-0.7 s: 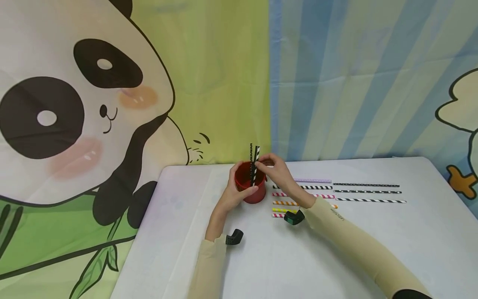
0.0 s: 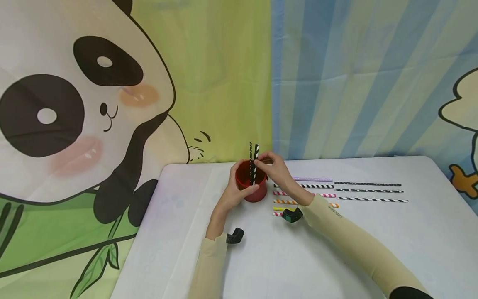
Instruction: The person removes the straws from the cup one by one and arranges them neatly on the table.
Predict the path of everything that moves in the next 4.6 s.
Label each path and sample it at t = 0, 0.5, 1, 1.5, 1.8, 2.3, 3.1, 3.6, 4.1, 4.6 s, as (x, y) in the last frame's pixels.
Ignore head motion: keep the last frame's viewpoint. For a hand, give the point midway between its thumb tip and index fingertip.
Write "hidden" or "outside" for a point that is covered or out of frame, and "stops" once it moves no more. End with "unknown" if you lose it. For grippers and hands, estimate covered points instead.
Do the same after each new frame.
black and white striped straw: (255, 164) (258, 163) (256, 162) (258, 160) (261, 158) (270, 153) (287, 170) (306, 187) (335, 196) (352, 205)
right hand: (254, 161) (256, 161) (255, 160) (256, 156) (259, 154) (270, 150) (282, 168) (301, 186) (324, 198) (339, 206)

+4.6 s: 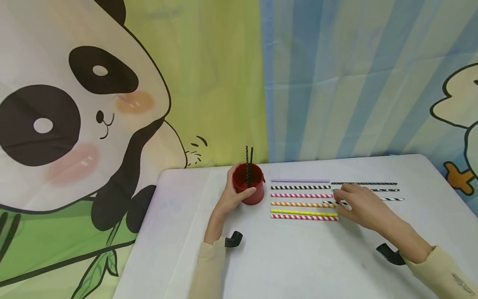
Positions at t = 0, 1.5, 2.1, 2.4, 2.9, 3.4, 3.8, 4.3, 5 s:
black and white striped straw: (350, 205) (370, 208) stops
right hand: (337, 207) (356, 210) (356, 209) (352, 205) (342, 199) (329, 195) (319, 192) (304, 188) (275, 175)

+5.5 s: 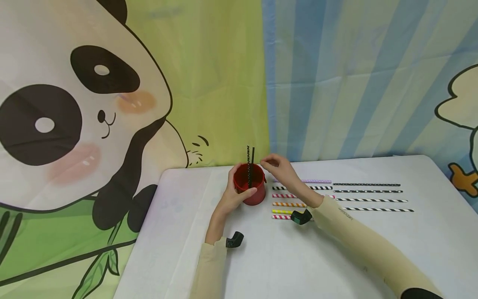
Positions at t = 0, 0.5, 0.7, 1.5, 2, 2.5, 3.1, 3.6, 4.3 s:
plain black straw: (252, 166) (252, 166) (253, 166) (253, 164) (256, 161) (260, 158) (271, 147) (278, 151) (301, 175)
right hand: (259, 163) (252, 161) (251, 161) (251, 160) (254, 156) (259, 152) (271, 144) (280, 145) (298, 167)

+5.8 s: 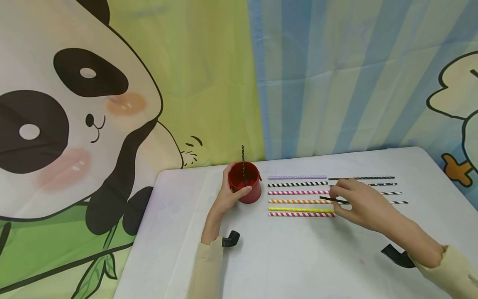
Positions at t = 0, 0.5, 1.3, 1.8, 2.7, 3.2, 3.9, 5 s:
plain black straw: (347, 203) (362, 205) (374, 211) stops
right hand: (334, 204) (344, 207) (351, 211) (352, 211) (351, 210) (347, 207) (329, 201) (291, 186)

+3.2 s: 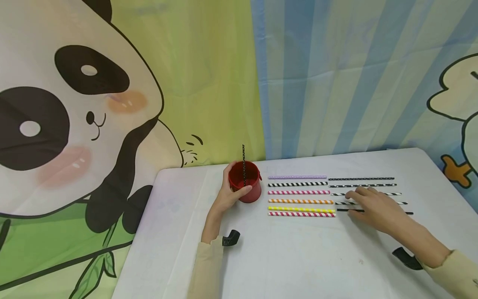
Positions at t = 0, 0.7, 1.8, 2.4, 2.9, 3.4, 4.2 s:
right hand: (347, 207) (329, 201) (292, 186) (271, 175) (257, 162) (245, 158) (242, 159)

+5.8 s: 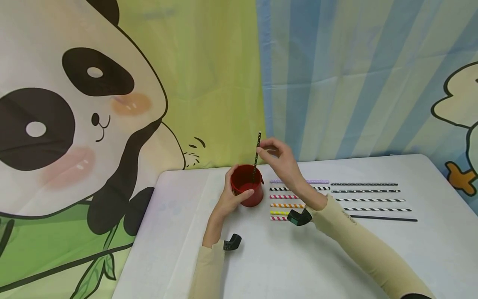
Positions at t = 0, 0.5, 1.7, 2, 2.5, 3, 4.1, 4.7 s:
black straw with fine white pattern: (257, 155) (270, 151) (291, 181) (297, 188) (312, 195) (332, 202) (365, 221) (379, 226)
right hand: (256, 149) (271, 142) (282, 182) (288, 189) (302, 196) (319, 202) (349, 222) (359, 226)

